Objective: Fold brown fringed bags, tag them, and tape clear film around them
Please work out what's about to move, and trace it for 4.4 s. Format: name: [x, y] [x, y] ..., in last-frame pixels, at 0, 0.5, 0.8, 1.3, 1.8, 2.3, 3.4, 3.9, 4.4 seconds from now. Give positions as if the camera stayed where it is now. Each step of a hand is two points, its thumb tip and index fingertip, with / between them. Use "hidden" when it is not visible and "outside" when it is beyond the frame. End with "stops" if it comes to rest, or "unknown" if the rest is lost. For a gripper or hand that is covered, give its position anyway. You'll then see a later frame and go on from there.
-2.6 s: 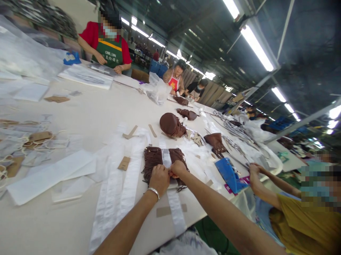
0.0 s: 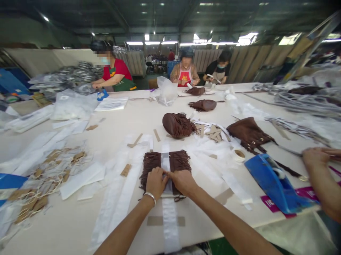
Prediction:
left hand: [166, 175]/[165, 174] [166, 175]/[165, 174] [157, 176]/[160, 171] [158, 164]/[160, 155] [156, 165]/[159, 154] [156, 165]/[158, 154] [162, 171]/[160, 160] [157, 175]/[156, 165] [144, 197]/[148, 197]
right hand: [173, 177]/[168, 174] [173, 176]/[167, 173] [179, 168]/[177, 162] [174, 159]/[172, 153] [171, 155]/[167, 152] [170, 155]/[169, 156] [172, 159]/[171, 153] [174, 161]/[172, 154] [169, 153]/[172, 154]

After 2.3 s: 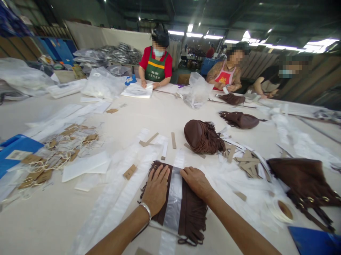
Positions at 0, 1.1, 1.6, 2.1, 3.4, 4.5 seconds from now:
brown fringed bag with clear film band: [175, 200] [175, 203] [175, 202] [175, 203] [165, 227] [133, 123]
left hand: [165, 183]/[171, 170] [171, 200]/[173, 183] [164, 200]/[166, 185] [141, 235]/[145, 231] [136, 246]/[140, 241] [108, 111]/[116, 115]
right hand: [185, 176]/[184, 176] [187, 184]/[188, 173] [188, 187]/[188, 175] [185, 174]/[187, 174] [186, 185]/[187, 188] [160, 114]/[159, 113]

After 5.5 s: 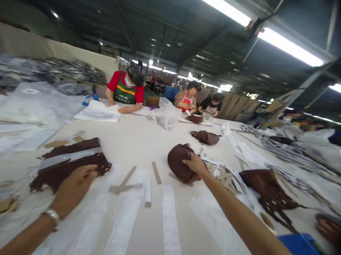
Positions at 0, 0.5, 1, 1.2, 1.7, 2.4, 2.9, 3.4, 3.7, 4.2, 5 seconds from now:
brown fringed bag: [184, 163] [205, 188] [182, 240] [170, 253] outside [173, 254] outside outside outside outside outside
left hand: [109, 176]/[107, 175] [198, 209]/[184, 196] outside/[168, 248] outside outside outside outside outside outside outside outside
right hand: [185, 160]/[187, 154] [216, 182]/[212, 176] outside/[196, 249] outside outside outside/[208, 254] outside outside outside outside outside

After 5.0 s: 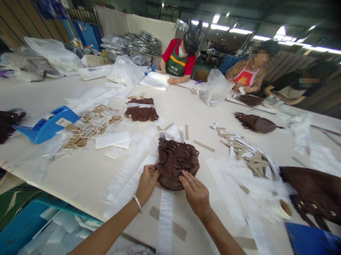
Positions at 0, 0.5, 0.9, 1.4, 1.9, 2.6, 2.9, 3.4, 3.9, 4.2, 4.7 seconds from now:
brown fringed bag: [177, 163] [178, 164] [178, 163] [176, 166] [181, 172] [182, 171] [181, 171] [185, 169] [185, 173] [185, 173] [186, 170]
left hand: [160, 172]/[157, 169] [170, 172]/[172, 174] [168, 173]/[172, 173] [160, 148]/[159, 157] unknown
right hand: [186, 184]/[179, 178] [187, 187]/[179, 181] [183, 195]/[177, 182] [184, 193]/[177, 183] [186, 197]/[179, 188] [157, 157]/[156, 150] [158, 146]/[162, 148] [166, 141]/[171, 145] [169, 140]/[171, 144] [169, 141]/[171, 145] [165, 153]/[166, 144]

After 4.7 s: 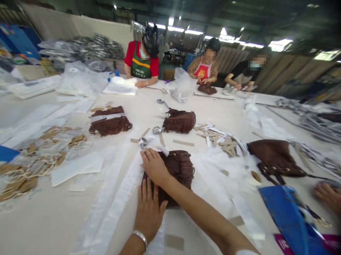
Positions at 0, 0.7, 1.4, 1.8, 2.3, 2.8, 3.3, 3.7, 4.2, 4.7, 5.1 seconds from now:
brown fringed bag: [169, 176] [176, 176] [174, 175] [175, 177] [176, 177] [177, 177] [182, 177] [177, 177] [173, 177] [173, 179] [171, 177]
left hand: [164, 199]/[158, 182] [194, 160]/[187, 147] [188, 150]/[180, 151] [187, 150]/[180, 153] [187, 148]/[180, 152] [187, 150]/[180, 152] [190, 198]/[191, 183] [173, 199]/[183, 190] [174, 205]/[181, 193] [171, 211]/[177, 199] [180, 219]/[178, 200]
right hand: [144, 164]/[143, 154] [195, 213]/[193, 199] [191, 201]/[195, 197] [194, 198]/[197, 189] [202, 196]/[199, 186] [203, 197]/[200, 189] [201, 196]/[197, 187] [199, 195]/[195, 183] [198, 193]/[190, 183] [186, 199]/[182, 196] [182, 195]/[182, 196]

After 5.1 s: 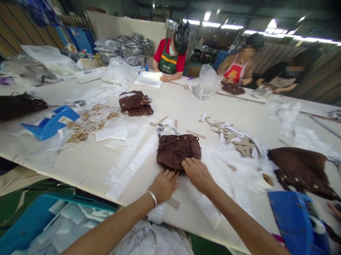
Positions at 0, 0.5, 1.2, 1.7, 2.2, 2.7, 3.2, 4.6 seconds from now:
left hand: [180, 186]/[181, 172] [176, 187]/[179, 178] [159, 165]/[164, 160] [174, 168]/[177, 165] [179, 174]/[187, 171] [158, 160]/[152, 155] [178, 160]/[180, 149] [176, 158]/[179, 147]
right hand: [185, 167]/[185, 168] [179, 174]/[180, 175] [178, 180]/[178, 175] [182, 173]/[178, 167] [196, 160]/[200, 155] [195, 162]/[199, 156] [195, 162]/[197, 157] [208, 151]/[213, 149]

